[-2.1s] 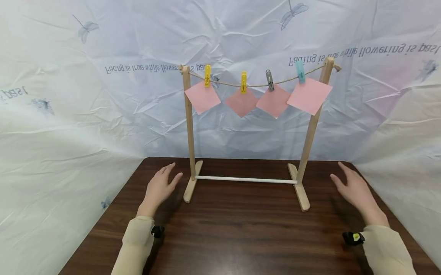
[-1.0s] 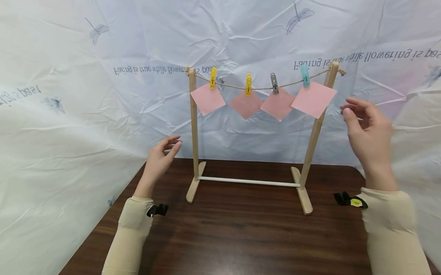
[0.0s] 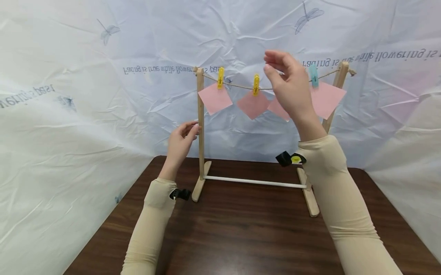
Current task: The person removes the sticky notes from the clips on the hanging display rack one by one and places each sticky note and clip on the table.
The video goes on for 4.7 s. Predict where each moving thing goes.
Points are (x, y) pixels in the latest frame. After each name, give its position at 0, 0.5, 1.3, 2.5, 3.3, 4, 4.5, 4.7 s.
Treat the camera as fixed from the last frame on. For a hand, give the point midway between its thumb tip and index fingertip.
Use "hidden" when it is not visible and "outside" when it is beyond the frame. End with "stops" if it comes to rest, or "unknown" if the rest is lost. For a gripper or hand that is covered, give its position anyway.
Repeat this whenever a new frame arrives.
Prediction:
pink sticky note: (215, 99) (215, 99) (215, 99) (216, 99) (215, 101) (213, 102) (208, 107) (203, 109)
yellow clothespin: (221, 77) (221, 77) (221, 78) (222, 79) (224, 69) (230, 70) (249, 74) (264, 76)
left hand: (199, 124) (205, 115) (209, 110) (211, 111) (211, 113) (207, 113) (199, 117) (194, 119)
right hand: (267, 56) (237, 54) (222, 65) (219, 68) (223, 57) (227, 57) (248, 63) (264, 66)

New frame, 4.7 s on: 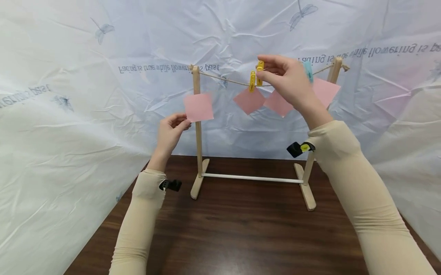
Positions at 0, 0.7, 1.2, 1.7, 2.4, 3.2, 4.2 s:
pink sticky note: (199, 108) (176, 120) (172, 134) (173, 151) (176, 168) (181, 181) (184, 185)
yellow clothespin: (260, 73) (311, 94) (338, 121) (341, 153) (337, 177) (328, 197) (317, 195)
left hand: (190, 117) (166, 128) (162, 142) (163, 157) (166, 173) (170, 186) (174, 189)
right hand: (259, 63) (313, 85) (342, 113) (347, 146) (341, 170) (329, 193) (320, 189)

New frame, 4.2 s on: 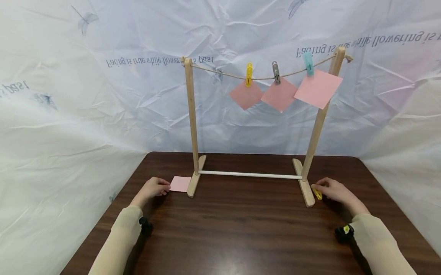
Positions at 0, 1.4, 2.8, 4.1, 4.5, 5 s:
left hand: (169, 188) (167, 184) (182, 152) (216, 116) (226, 103) (242, 101)
right hand: (320, 186) (322, 185) (326, 129) (279, 67) (264, 58) (254, 60)

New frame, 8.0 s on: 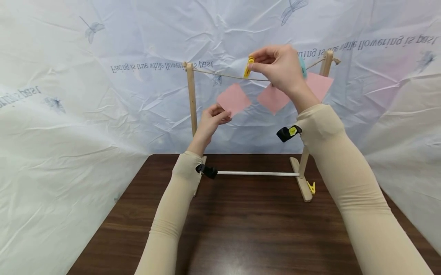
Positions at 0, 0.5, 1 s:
pink sticky note: (234, 100) (225, 96) (192, 91)
yellow clothespin: (249, 68) (257, 68) (299, 57)
left hand: (231, 110) (219, 104) (185, 97)
right hand: (251, 60) (259, 61) (301, 46)

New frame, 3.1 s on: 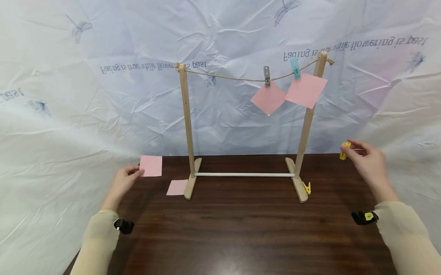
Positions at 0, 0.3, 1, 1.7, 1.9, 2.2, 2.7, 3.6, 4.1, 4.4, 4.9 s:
pink sticky note: (151, 166) (154, 172) (154, 179) (153, 182) stops
yellow clothespin: (345, 150) (341, 156) (334, 168) (328, 175) (326, 177) (325, 182) (326, 186) stops
left hand: (142, 170) (144, 177) (143, 184) (142, 188) stops
right hand: (350, 144) (345, 150) (338, 161) (332, 169) (330, 171) (329, 176) (330, 180) stops

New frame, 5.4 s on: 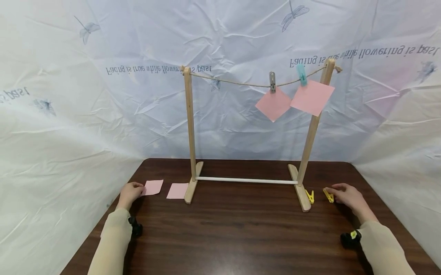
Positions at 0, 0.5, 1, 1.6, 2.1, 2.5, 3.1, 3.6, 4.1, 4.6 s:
left hand: (141, 190) (146, 184) (161, 175) (181, 171) (198, 163) (212, 153) (230, 138) (244, 128) (251, 122) (261, 121)
right hand: (336, 188) (339, 182) (336, 174) (328, 170) (323, 166) (321, 160) (322, 150) (325, 136) (322, 108) (313, 84)

